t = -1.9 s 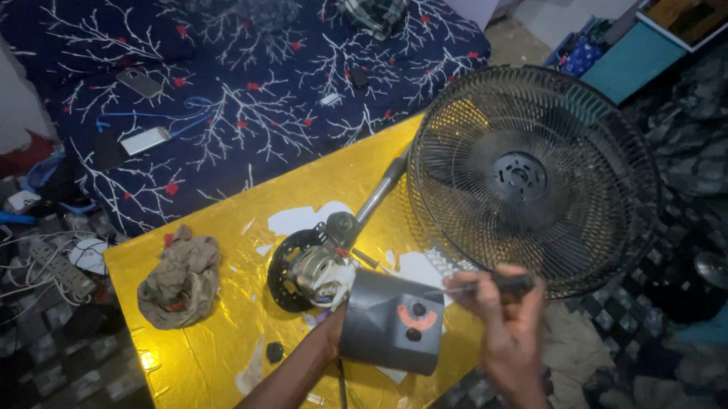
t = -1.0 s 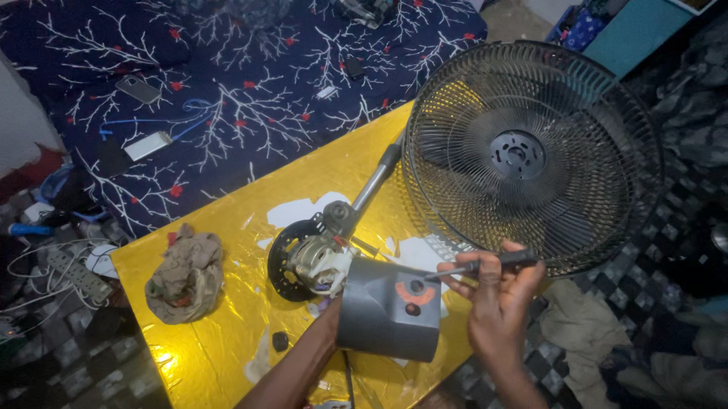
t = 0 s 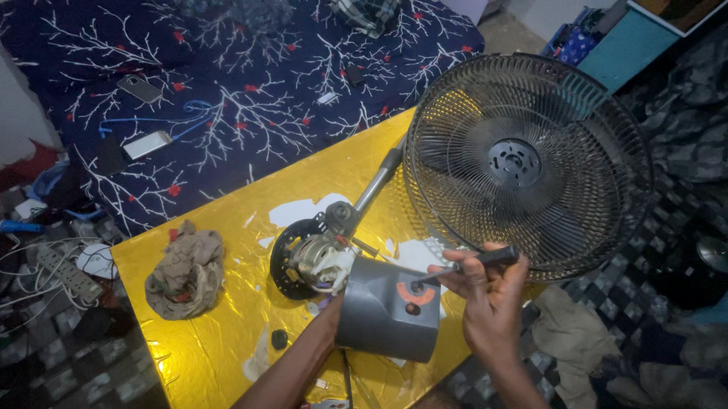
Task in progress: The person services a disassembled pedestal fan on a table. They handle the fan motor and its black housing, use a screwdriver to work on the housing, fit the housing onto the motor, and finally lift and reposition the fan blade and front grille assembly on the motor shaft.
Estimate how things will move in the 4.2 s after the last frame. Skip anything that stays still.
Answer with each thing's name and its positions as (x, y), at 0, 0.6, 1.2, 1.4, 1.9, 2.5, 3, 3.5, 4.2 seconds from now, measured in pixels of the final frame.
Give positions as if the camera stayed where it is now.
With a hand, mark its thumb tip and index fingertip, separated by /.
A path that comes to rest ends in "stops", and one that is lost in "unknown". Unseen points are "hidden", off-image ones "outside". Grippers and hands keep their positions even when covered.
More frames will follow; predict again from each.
black plastic motor housing with orange marking: (389, 309) (390, 308) (393, 305) (395, 307) (399, 313) (403, 320) (405, 315) (401, 313) (395, 313)
black-handled screwdriver: (469, 266) (453, 264) (442, 264) (440, 258) (443, 268) (462, 274) (445, 268) (451, 263) (441, 270)
left hand: (401, 307)/(415, 291) (405, 311)/(418, 294) (405, 305)/(414, 289) (405, 294)/(420, 286) (420, 317)/(426, 296) (420, 316)/(426, 299) (406, 295)/(415, 287) (418, 307)/(417, 288) (402, 300)/(398, 288)
right hand: (474, 262)/(485, 250) (444, 279)/(449, 262) (449, 279)/(442, 261) (444, 270)/(439, 257) (462, 282)/(463, 263) (463, 289)/(463, 265) (458, 276)/(453, 267) (453, 285)/(448, 261) (451, 281)/(446, 258)

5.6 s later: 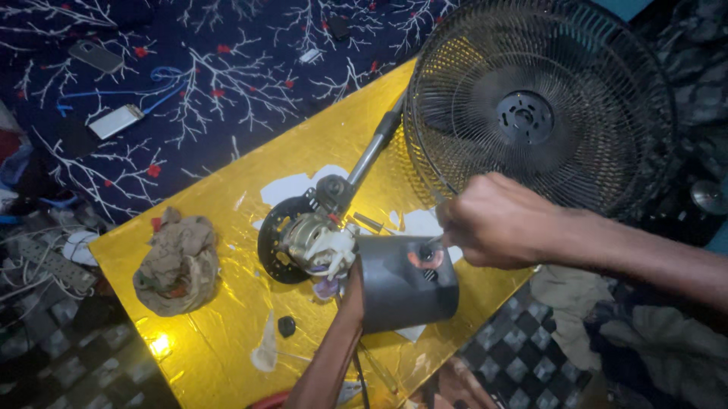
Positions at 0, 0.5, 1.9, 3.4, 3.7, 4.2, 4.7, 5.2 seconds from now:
black plastic motor housing with orange marking: (407, 283) (401, 280) (377, 291) (402, 274) (401, 276) (387, 287) (392, 282) (399, 278)
black-handled screwdriver: (444, 237) (473, 227) (429, 265) (473, 256) (467, 264) (443, 282) (459, 288) (503, 299)
left hand: (395, 263)/(402, 256) (394, 270)/(401, 251) (373, 290)/(380, 272) (398, 284)/(407, 251) (399, 287)/(405, 258) (379, 305)/(391, 277) (382, 300)/(395, 270) (390, 289)/(404, 264)
right hand: (455, 244)/(452, 233) (460, 239)/(467, 225) (409, 307)/(418, 252) (467, 275)/(467, 246) (461, 284)/(461, 256) (446, 308)/(445, 277) (452, 306)/(454, 275) (492, 306)/(491, 284)

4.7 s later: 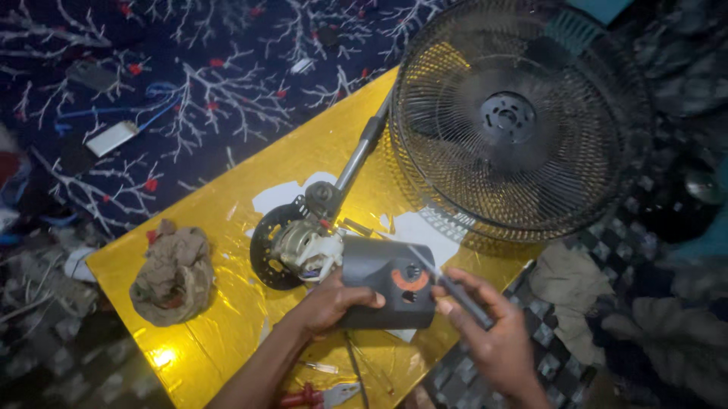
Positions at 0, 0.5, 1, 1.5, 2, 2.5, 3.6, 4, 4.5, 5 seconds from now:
black-handled screwdriver: (452, 287) (494, 295) (474, 276) (467, 274) (463, 274) (461, 273) (452, 274) (448, 277) (473, 288) (457, 257)
left hand: (376, 302)/(390, 272) (384, 290)/(398, 266) (385, 286)/(400, 266) (381, 287)/(394, 265) (378, 287)/(392, 266) (377, 285)/(393, 271) (375, 290)/(395, 275) (385, 295)/(390, 267) (386, 294)/(391, 260) (389, 292)/(397, 256)
right hand: (445, 305)/(447, 274) (483, 303)/(483, 282) (467, 276)/(460, 259) (466, 278)/(457, 261) (465, 277)/(457, 261) (464, 276)/(456, 261) (442, 280)/(440, 259) (437, 282)/(435, 263) (459, 290)/(458, 274) (444, 259)/(439, 248)

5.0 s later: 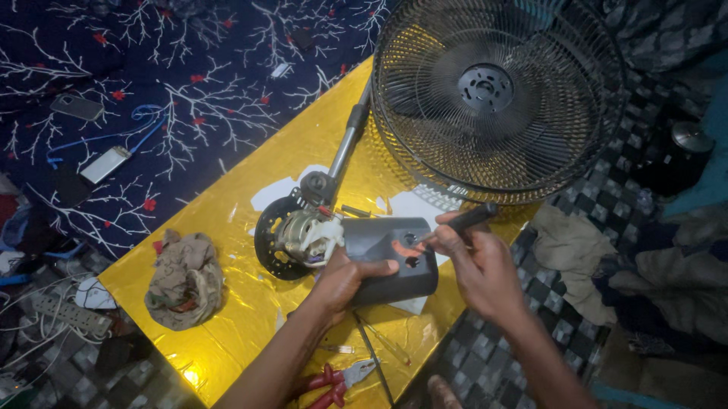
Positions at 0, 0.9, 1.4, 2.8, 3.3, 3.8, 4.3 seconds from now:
black-handled screwdriver: (455, 227) (442, 223) (428, 222) (425, 219) (417, 215) (410, 227) (414, 234)
right hand: (443, 230)/(437, 222) (431, 230)/(433, 231) (417, 237)/(420, 235) (423, 229)/(421, 188) (410, 233)/(411, 202) (422, 238)/(403, 227) (444, 241)/(417, 230)

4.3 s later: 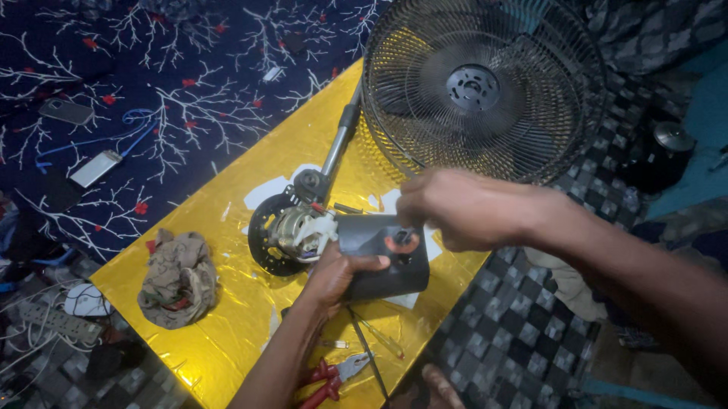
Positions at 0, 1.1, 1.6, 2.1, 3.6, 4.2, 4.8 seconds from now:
black-handled screwdriver: (406, 227) hidden (444, 243) (361, 336) (329, 318) stops
small clear tester screwdriver: (332, 343) (332, 343) (332, 343) (332, 343) (434, 222) (424, 219) (410, 214)
right hand: (436, 235)/(409, 225) (431, 232)/(407, 217) (454, 252)/(442, 228) (367, 347)/(376, 331) (442, 210)/(437, 205) (428, 208)/(424, 203) (409, 210)/(412, 207)

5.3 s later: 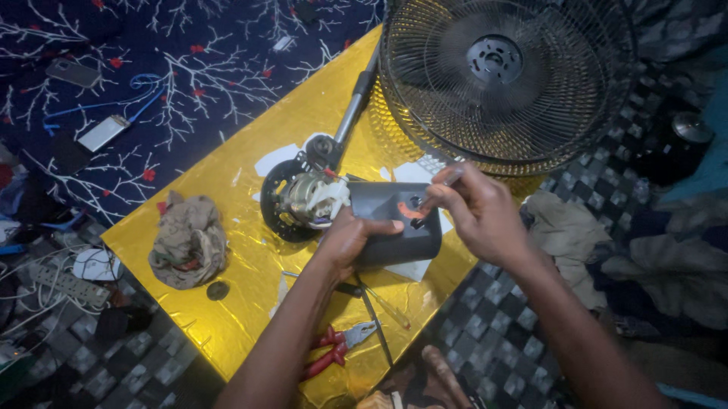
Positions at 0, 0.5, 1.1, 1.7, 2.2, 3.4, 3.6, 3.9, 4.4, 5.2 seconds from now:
small clear tester screwdriver: (440, 190) (424, 196) (424, 195) (423, 195) (424, 197) (421, 201) (424, 198) (428, 196) (426, 197) (427, 205)
right hand: (437, 190)/(437, 188) (427, 196)/(433, 184) (445, 199)/(429, 191) (444, 202)/(432, 189) (447, 204)/(432, 190) (427, 201)/(423, 186) (424, 209)/(425, 188) (431, 204)/(439, 191) (432, 203)/(437, 191) (438, 216)/(440, 204)

